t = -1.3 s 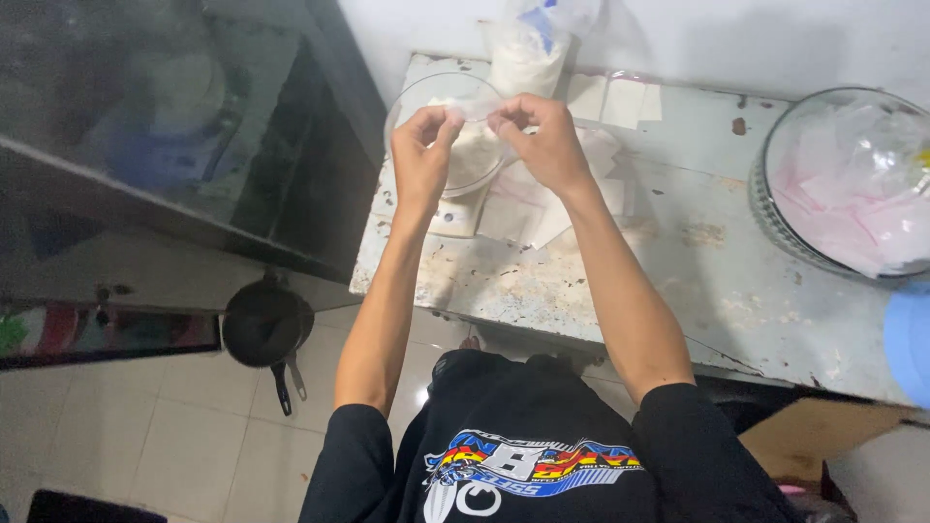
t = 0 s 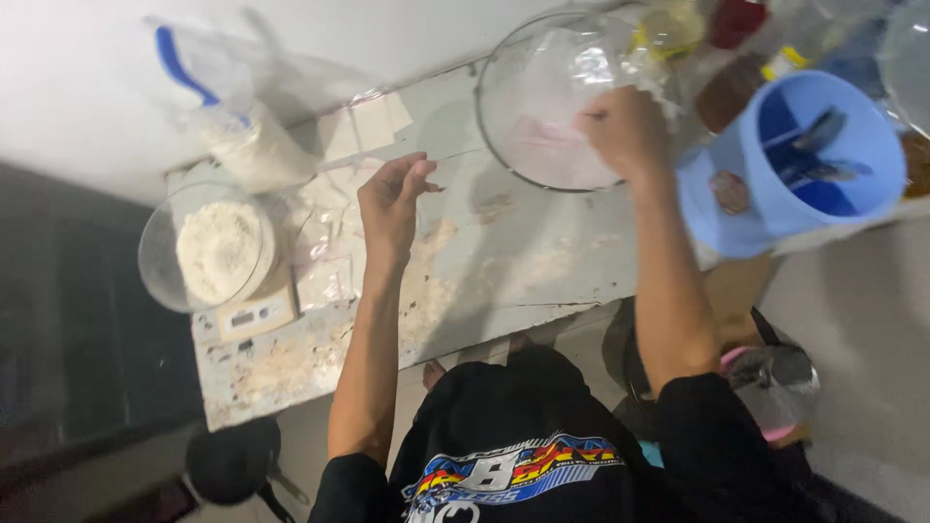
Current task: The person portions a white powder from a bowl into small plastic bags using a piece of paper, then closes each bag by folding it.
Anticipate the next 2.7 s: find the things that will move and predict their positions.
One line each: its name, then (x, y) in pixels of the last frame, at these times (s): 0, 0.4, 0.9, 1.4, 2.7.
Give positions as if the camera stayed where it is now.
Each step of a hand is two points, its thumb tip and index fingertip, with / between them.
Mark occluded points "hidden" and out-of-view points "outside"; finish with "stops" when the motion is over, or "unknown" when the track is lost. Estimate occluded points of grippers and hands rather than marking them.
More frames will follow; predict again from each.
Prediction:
small clear plastic bag: hidden hidden (327, 263) (327, 275) (349, 256)
left hand: (423, 163)/(430, 163) (338, 241)/(342, 235) (331, 292)/(322, 274) (332, 303)/(322, 290) (337, 243)/(346, 248)
right hand: (585, 125)/(588, 133) (605, 119)/(586, 115) (401, 210)/(394, 201) (346, 268)/(345, 254) (356, 246)/(361, 251)

